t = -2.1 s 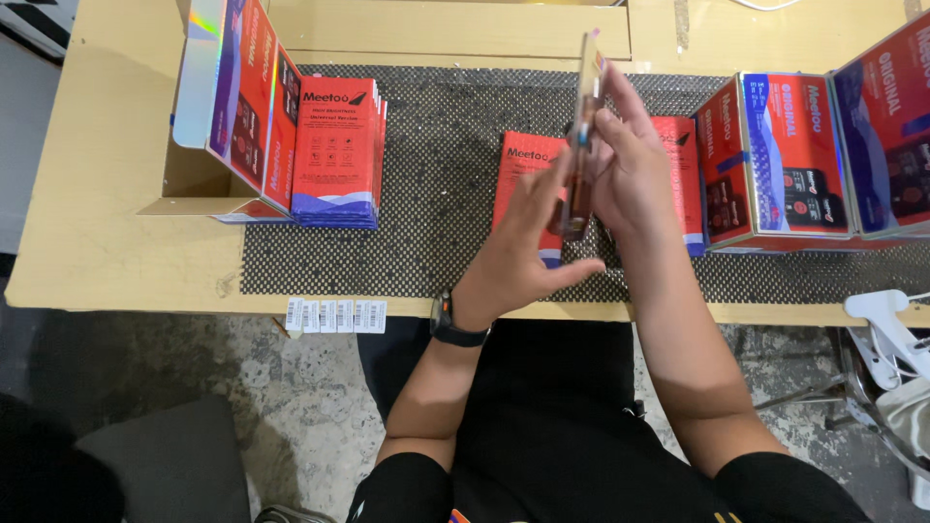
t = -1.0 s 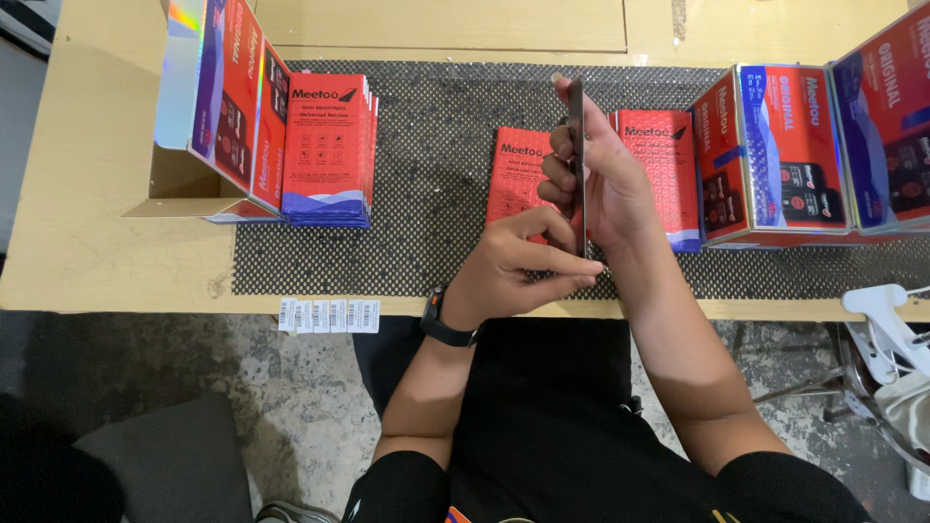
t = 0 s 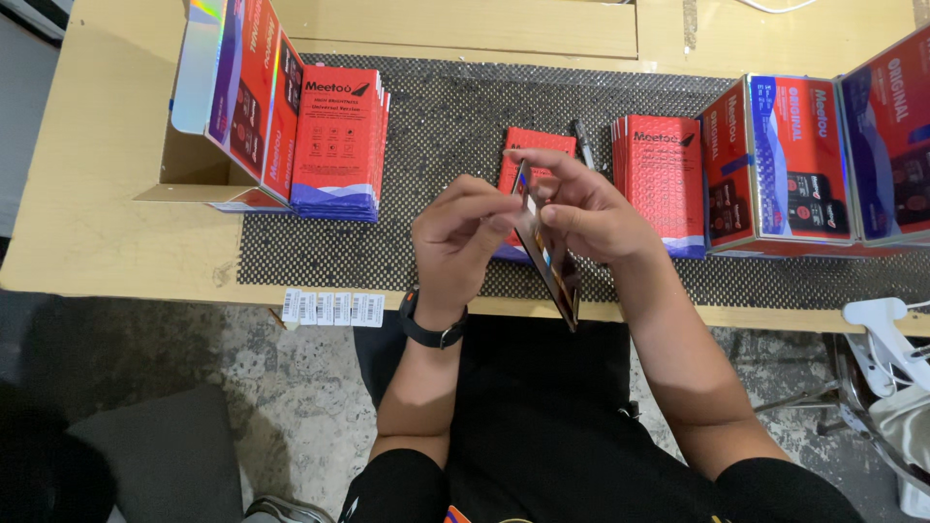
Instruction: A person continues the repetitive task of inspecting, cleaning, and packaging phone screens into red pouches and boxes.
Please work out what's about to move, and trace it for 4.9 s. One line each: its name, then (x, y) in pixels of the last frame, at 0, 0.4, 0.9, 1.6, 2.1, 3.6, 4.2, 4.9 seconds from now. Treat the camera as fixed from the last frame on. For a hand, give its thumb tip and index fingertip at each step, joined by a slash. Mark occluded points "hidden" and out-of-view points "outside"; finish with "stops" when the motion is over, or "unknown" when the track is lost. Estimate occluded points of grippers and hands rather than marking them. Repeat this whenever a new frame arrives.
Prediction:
phone screen: (546, 247) (573, 164) (560, 115) (615, 103) (564, 83) (560, 188) (566, 197) (578, 193)
clear printed protective film: hidden hidden (560, 115) (615, 103) (542, 218) (545, 293) (547, 299) (578, 193)
left hand: (512, 216)/(518, 196) (499, 225)/(549, 219) (490, 187)/(495, 177) (578, 211)/(580, 183) (525, 189)/(514, 166) (462, 253)/(433, 184) (458, 253)/(431, 188) (477, 226)/(459, 162)
right hand: (541, 215)/(520, 152) (592, 140)/(604, 107) (653, 93)/(632, 76) (654, 83)/(658, 106) (602, 296)/(610, 284) (661, 288)/(657, 285) (664, 299)/(662, 295) (702, 230)/(718, 209)

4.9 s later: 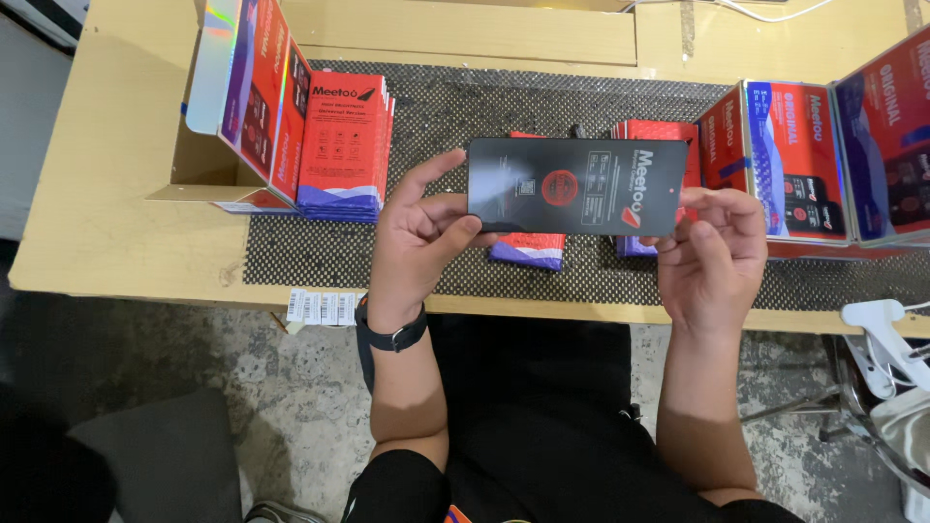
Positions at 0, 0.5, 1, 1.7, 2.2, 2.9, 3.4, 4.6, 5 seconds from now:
phone screen: (575, 186) (604, 219) (587, 223) (568, 226) (565, 224) (569, 234) (579, 241) (580, 106) (567, 96)
clear printed protective film: (575, 186) (604, 219) (587, 211) (568, 194) (564, 199) (575, 197) (586, 243) (580, 106) (567, 96)
left hand: (476, 218)/(459, 156) (491, 231)/(484, 165) (491, 227)/(504, 195) (469, 202)/(460, 230) (462, 198)/(440, 231) (483, 213)/(487, 236) (490, 216)/(487, 248) (532, 201)/(518, 183) (538, 193)/(512, 165)
right hand: (698, 223)/(714, 202) (710, 263)/(715, 257) (702, 213)/(708, 206) (687, 184)/(689, 176) (688, 200)/(691, 191) (689, 169)/(691, 163) (699, 262)/(704, 263) (661, 121)/(630, 97) (546, 201)/(560, 165)

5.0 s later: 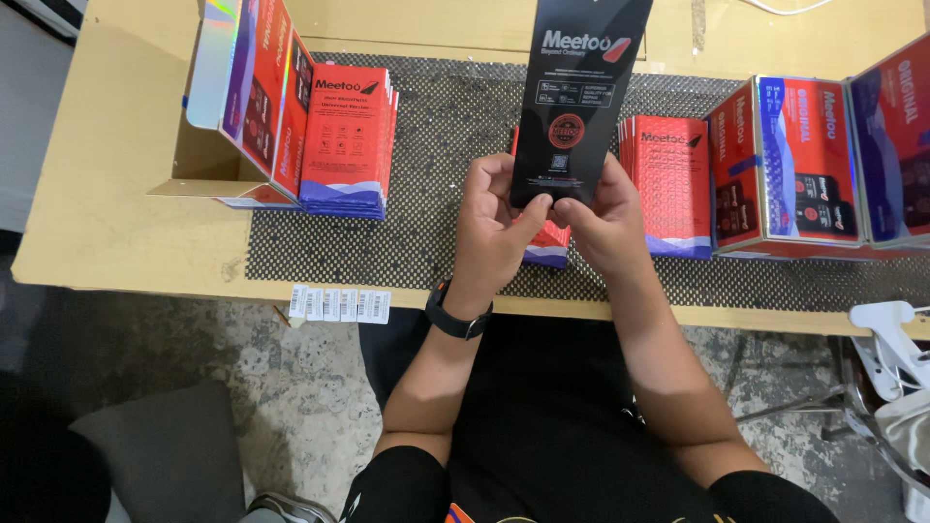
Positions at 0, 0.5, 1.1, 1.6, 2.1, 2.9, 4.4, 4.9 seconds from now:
phone screen: (577, 96) (565, 115) (562, 118) (549, 112) (553, 110) (541, 108) (475, 140) (289, 219)
clear printed protective film: (577, 96) (565, 115) (562, 118) (549, 112) (553, 110) (541, 108) hidden hidden
left hand: (546, 196)/(520, 166) (526, 180)/(531, 160) (506, 171)/(537, 167) (538, 185)/(539, 162) (535, 181)/(534, 162) (533, 179)/(532, 160) (535, 205)/(498, 140) (329, 289)/(337, 219)
right hand: (553, 202)/(568, 165) (549, 211)/(556, 189) (552, 213)/(557, 192) (555, 205)/(559, 189) (581, 186)/(562, 185) (584, 186)/(557, 185) (503, 237)/(509, 212) (408, 319)/(409, 340)

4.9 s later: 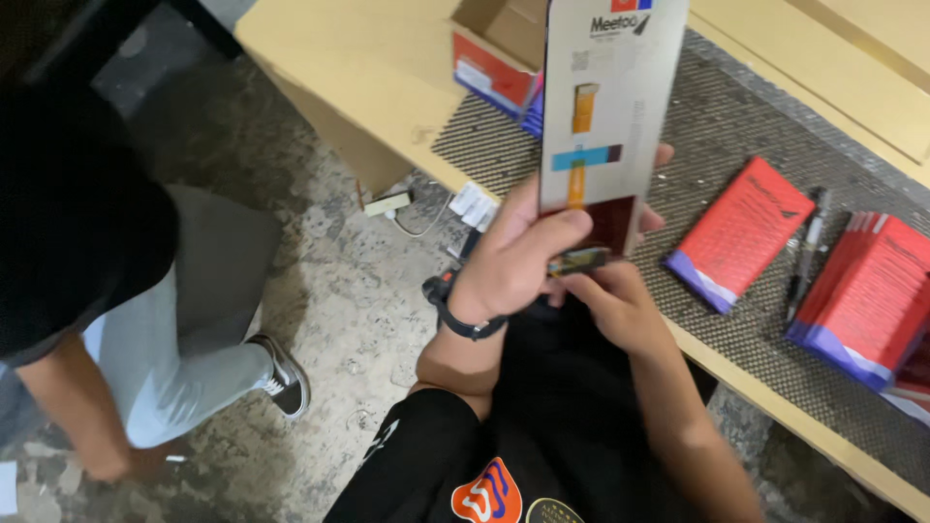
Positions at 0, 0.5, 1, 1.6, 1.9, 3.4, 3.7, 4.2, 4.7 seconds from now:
phone screen: (603, 123) (736, 210) (761, 240) (758, 247) (777, 235) (825, 231) (784, 204) (763, 191) (772, 234)
white barcode label: (465, 199) (465, 199) (472, 205) (626, 255) (755, 297) (793, 272) (757, 239) (740, 229) (746, 272)
clear pen with black grip: (806, 254) (806, 254) (806, 254) (806, 254) (806, 254) (806, 254) (819, 256) (894, 233) outside
left hand: (596, 210)/(640, 149) (696, 310)/(747, 306) (732, 333)/(777, 313) (677, 321)/(722, 292) (725, 297)/(769, 272) (811, 255)/(797, 286) (777, 238)/(789, 236) (761, 237)/(781, 228) (751, 279)/(770, 266)
right hand: (563, 274)/(547, 292) (450, 277)/(453, 215) (452, 267)/(464, 208) (877, 280)/(889, 227) (738, 293)/(823, 275) (863, 302)/outside (796, 289)/(815, 272) (857, 262)/(903, 225) (788, 315)/(813, 307)

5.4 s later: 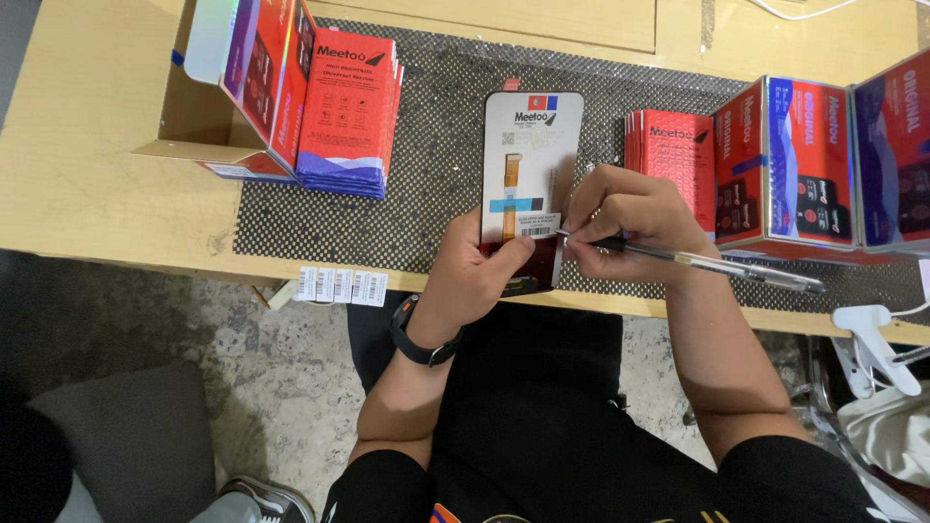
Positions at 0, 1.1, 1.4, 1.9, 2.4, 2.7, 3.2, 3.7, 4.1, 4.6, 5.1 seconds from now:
phone screen: (527, 192) (533, 193) (534, 193) (528, 180) (491, 170) (485, 167) (584, 144) (750, 172) (773, 160) (792, 173) (658, 195)
clear printed protective film: hidden hidden hidden hidden hidden hidden (584, 144) (750, 172) (773, 160) (792, 173) (658, 195)
red Meetoo pouch: (603, 161) (603, 161) (603, 161) (603, 161) (603, 161) (603, 161) (603, 161) (546, 186) (549, 199) (616, 236) (664, 224)
white barcode label: (539, 227) (545, 227) (546, 227) (538, 214) (507, 203) (499, 198) hidden hidden hidden hidden hidden
clear pen with black grip: (692, 260) (702, 256) (705, 256) (747, 181) (614, 141) (626, 151) stops
left hand: (532, 238)/(547, 225) (537, 240)/(554, 222) (541, 244)/(555, 227) (541, 233)/(554, 222) (520, 216)/(534, 204) (501, 205)/(515, 210) (577, 238)/(541, 147) (543, 254)/(546, 229) (567, 232)/(540, 163) (574, 275)/(602, 193) (606, 278)/(607, 166)
right hand: (561, 243)/(581, 243) (567, 243)/(589, 242) (565, 246)/(588, 245) (600, 218)/(625, 235) (606, 185)/(604, 168) (579, 191)/(577, 178) (579, 202)/(563, 160) (729, 209)/(761, 176) (746, 200)/(778, 174) (771, 215)/(807, 172) (652, 236)/(659, 194)

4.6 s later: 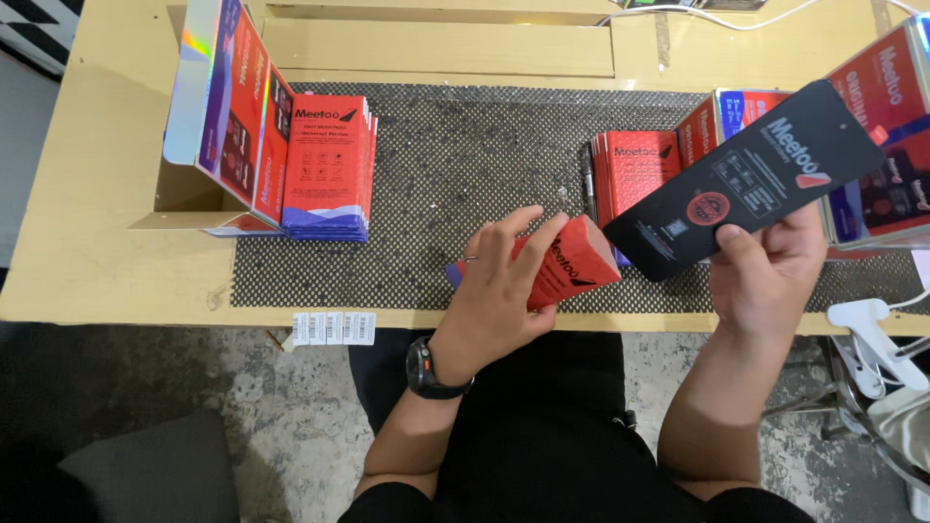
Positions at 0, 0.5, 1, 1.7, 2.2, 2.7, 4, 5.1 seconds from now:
phone screen: (744, 182) (621, 214) hidden hidden hidden hidden hidden hidden
clear printed protective film: (744, 182) (621, 214) hidden hidden hidden hidden hidden hidden
red Meetoo pouch: (545, 267) (577, 258) (593, 201) (648, 193) stops
red Meetoo pouch: (325, 164) (325, 164) (325, 164) (325, 164) (325, 164) (325, 164) (325, 164) (474, 206)
left hand: (549, 298)/(559, 220) (579, 299)/(562, 194) (627, 240)/(547, 132) (653, 227)/(628, 178) (648, 261)/(633, 208) (634, 267)/(636, 213) (602, 261)/(593, 202) (456, 261)/(447, 182)
right hand: (730, 223)/(759, 179) (620, 253)/(622, 213) (581, 298)/(626, 223) (653, 274)/(666, 241) (653, 264)/(653, 233) (654, 264)/(655, 234) (659, 267)/(659, 244) (632, 264)/(618, 232)

